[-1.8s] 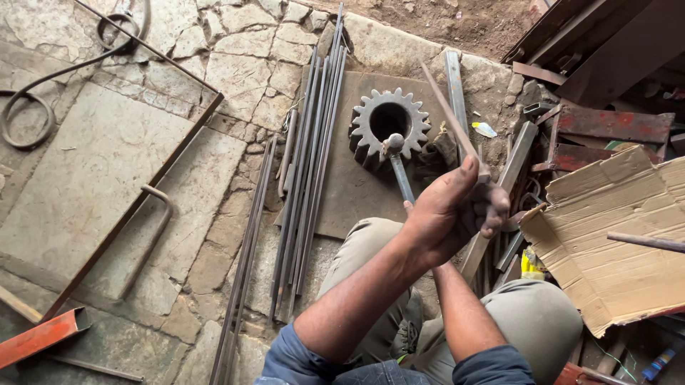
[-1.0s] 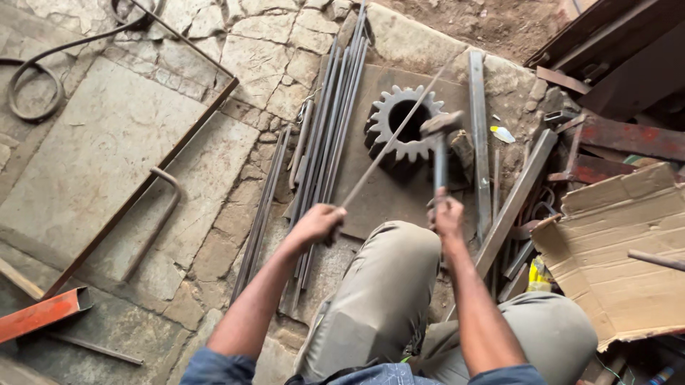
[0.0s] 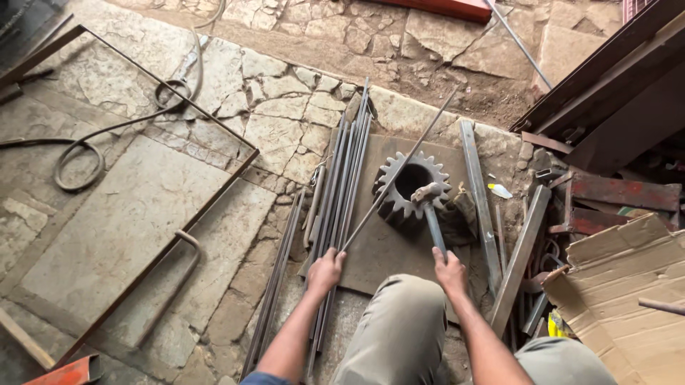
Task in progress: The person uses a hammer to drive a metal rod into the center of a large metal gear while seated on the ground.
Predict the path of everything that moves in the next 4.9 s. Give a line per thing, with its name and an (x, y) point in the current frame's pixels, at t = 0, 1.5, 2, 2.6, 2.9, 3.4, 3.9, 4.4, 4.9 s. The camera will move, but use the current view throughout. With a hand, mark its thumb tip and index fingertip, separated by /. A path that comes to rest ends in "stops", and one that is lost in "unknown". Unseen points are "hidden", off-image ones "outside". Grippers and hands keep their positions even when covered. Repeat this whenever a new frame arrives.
steel-handled hammer: (433, 222) (428, 224) (417, 185) (455, 142) (444, 202) (444, 218) (443, 218) (444, 206) (442, 209)
thin square metal rod: (392, 182) (392, 192) (386, 192) (365, 245) (364, 242) (307, 123) (405, 195) (500, 195) (505, 183)
left hand: (342, 254)/(335, 256) (390, 217)/(393, 226) (360, 245)/(361, 256) (324, 323)/(319, 325) (326, 322)/(323, 324) (326, 203)/(343, 208) (421, 198)/(423, 192) (502, 241)/(505, 221) (513, 212)/(528, 231)
right hand: (434, 247)/(440, 259) (437, 253)/(433, 273) (427, 212)/(426, 228) (457, 176)/(445, 185) (445, 226)/(446, 243) (447, 243)/(453, 257) (446, 245)/(450, 260) (442, 258)/(443, 255) (442, 255)/(445, 257)

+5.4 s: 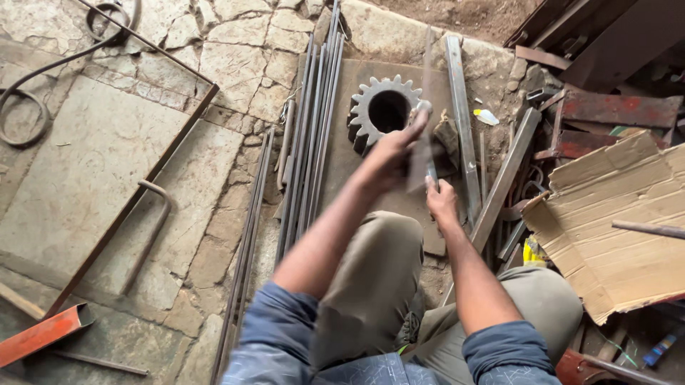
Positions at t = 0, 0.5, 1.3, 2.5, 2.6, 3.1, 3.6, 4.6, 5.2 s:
steel-handled hammer: (428, 158) (433, 103) (493, 2) (512, 108) (528, 108) (643, 40) hidden (434, 203) (403, 191)
thin square metal rod: (425, 112) (381, 103) (336, 179) (339, 38) (339, 52) (368, 102) (395, 90) (349, 74) (293, 158)
left hand: (426, 125)/(432, 142) (327, 174)/(321, 176) (274, 276)/(269, 276) (323, 161)/(335, 172) (325, 155)/(338, 167) (359, 114)/(378, 116) (391, 122)/(400, 116) (323, 207)/(328, 212) (279, 226)/(274, 218)
right hand: (428, 179)/(432, 193) (433, 144)/(426, 156) (473, 65)/(460, 75) (504, 137)/(478, 140) (525, 132)/(493, 134) (624, 82)/(616, 64) outside (426, 175)/(425, 187) (401, 199)/(395, 203)

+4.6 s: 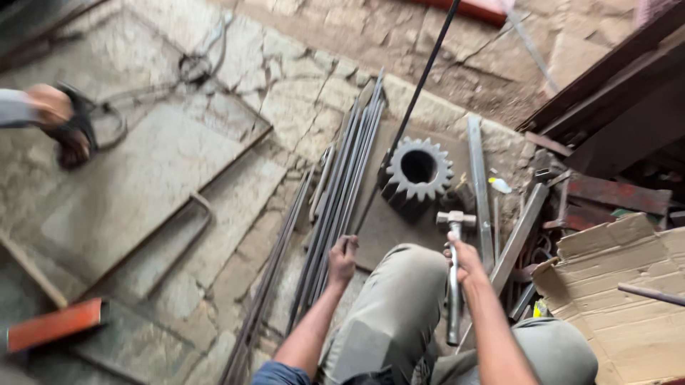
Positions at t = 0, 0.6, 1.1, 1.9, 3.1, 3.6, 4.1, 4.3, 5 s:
steel-handled hammer: (455, 257) (426, 241) (431, 241) (429, 252) (428, 260) (421, 261) (424, 302) (423, 301) (423, 249)
thin square metal rod: (400, 130) (330, 192) hidden hidden hidden hidden hidden hidden hidden
thin square metal rod: hidden hidden hidden (280, 230) (388, 172) (388, 178) (471, 144) (470, 142) (400, 189)
left hand: (355, 239)/(356, 245) (304, 251)/(301, 244) (295, 259)/(286, 242) (274, 269)/(257, 260) (364, 211)/(359, 210) (379, 195)/(384, 202) (472, 175)/(497, 181) (474, 171)/(492, 189) (394, 197)/(397, 211)
right hand: (450, 229)/(447, 240) (422, 247)/(416, 250) (425, 248)/(418, 250) (420, 250)/(416, 256) (415, 253)/(415, 253) (410, 257)/(412, 253) (412, 245)/(411, 241) (414, 244)/(411, 240) (417, 257)/(414, 255)

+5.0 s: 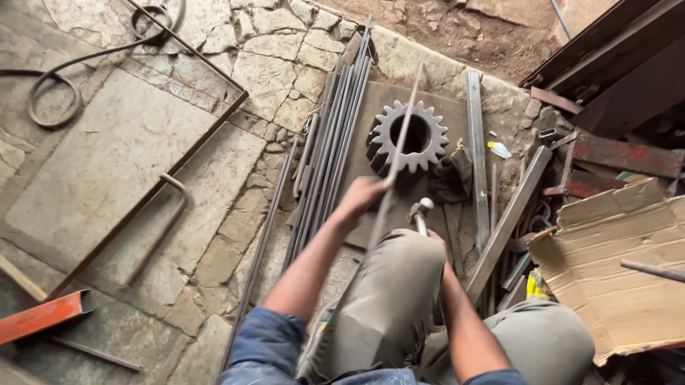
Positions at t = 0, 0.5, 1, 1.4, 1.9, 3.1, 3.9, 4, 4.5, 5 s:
steel-handled hammer: (423, 227) (469, 91) (425, 166) (422, 166) (429, 174) (481, 53) (426, 166) (429, 167) (422, 172) (424, 157)
thin square metal rod: (394, 171) (384, 137) (382, 152) (445, 140) (453, 133) (362, 178) (392, 38) outside (382, 134) (459, 123)
left hand: (388, 180)/(393, 195) (346, 210)/(343, 218) (347, 216)/(346, 227) (445, 170)/(458, 181) (444, 147)/(471, 159) (319, 255)/(313, 251) (345, 155)/(349, 158) (368, 111)/(360, 96) (353, 193)/(354, 201) (449, 150)/(469, 151)
right hand: (416, 236)/(413, 233) (457, 116)/(453, 100) (425, 181)/(430, 179) (436, 189)/(431, 193) (424, 208)/(412, 217) (471, 103)/(456, 117) (427, 178)/(423, 193) (429, 179)/(422, 195) (427, 180)/(415, 194) (421, 195)/(418, 199)

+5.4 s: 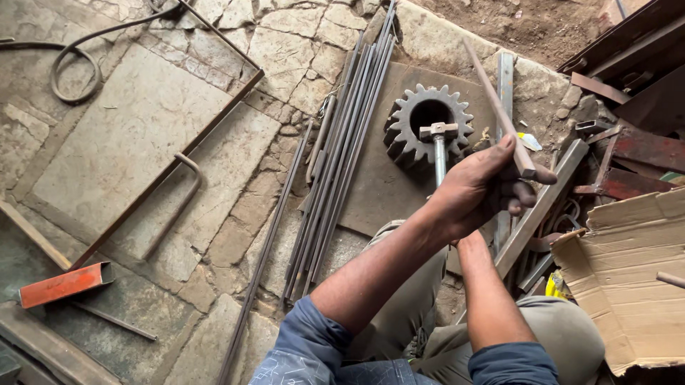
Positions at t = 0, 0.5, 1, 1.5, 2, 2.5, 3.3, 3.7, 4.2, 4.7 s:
steel-handled hammer: (440, 163) (460, 167) (460, 121) (477, 98) (530, 41) (462, 114) (559, 98) (666, 238) outside (627, 251)
thin square metal rod: (500, 112) (435, 149) (403, 126) (378, 166) (367, 182) (362, 194) (391, 134) (409, 136) (460, 188) (460, 158)
left hand: (503, 138)/(530, 160) (433, 158)/(431, 171) (352, 192)/(348, 200) (317, 245)/(314, 247) (298, 269)/(296, 285) (299, 279)/(293, 301) (333, 246)/(332, 250) (401, 159)/(407, 172) (437, 215)/(439, 226) (436, 193)/(433, 215)
right hand: (454, 193)/(443, 188) (466, 187)/(452, 203) (455, 159)/(453, 157) (465, 142)/(459, 151) (510, 85)/(496, 83) (458, 139)/(453, 148) (538, 142)/(526, 146) outside/(668, 232) unknown

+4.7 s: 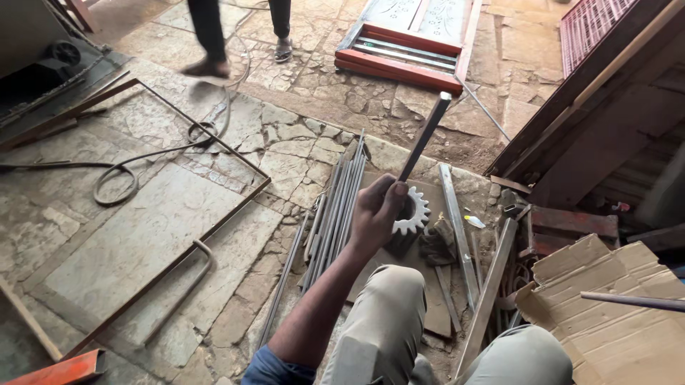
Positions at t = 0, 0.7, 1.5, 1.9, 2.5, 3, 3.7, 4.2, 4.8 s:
steel-handled hammer: (514, 225) (462, 249) (421, 299) (432, 328) (427, 320) (440, 347) (431, 173) (411, 238) (409, 247)
thin square metal rod: (411, 166) (401, 172) (380, 230) (436, 189) (433, 182) (424, 192) (375, 215) (377, 219) (426, 183)
left hand: (403, 184)/(403, 202) (363, 253)/(360, 263) (381, 239)/(383, 242) (440, 212)/(458, 212) (442, 199)/(455, 218) (420, 199)/(439, 218) (336, 280)/(328, 286) (348, 273)/(347, 280) (430, 197)/(444, 189)
right hand: (558, 128)/(581, 138) (459, 229)/(455, 245) (409, 290)/(410, 296) (411, 286)/(411, 290) (411, 281)/(412, 283) (412, 286)/(414, 287) (421, 190)/(419, 186) (410, 246)/(415, 241) (409, 271)/(410, 273)

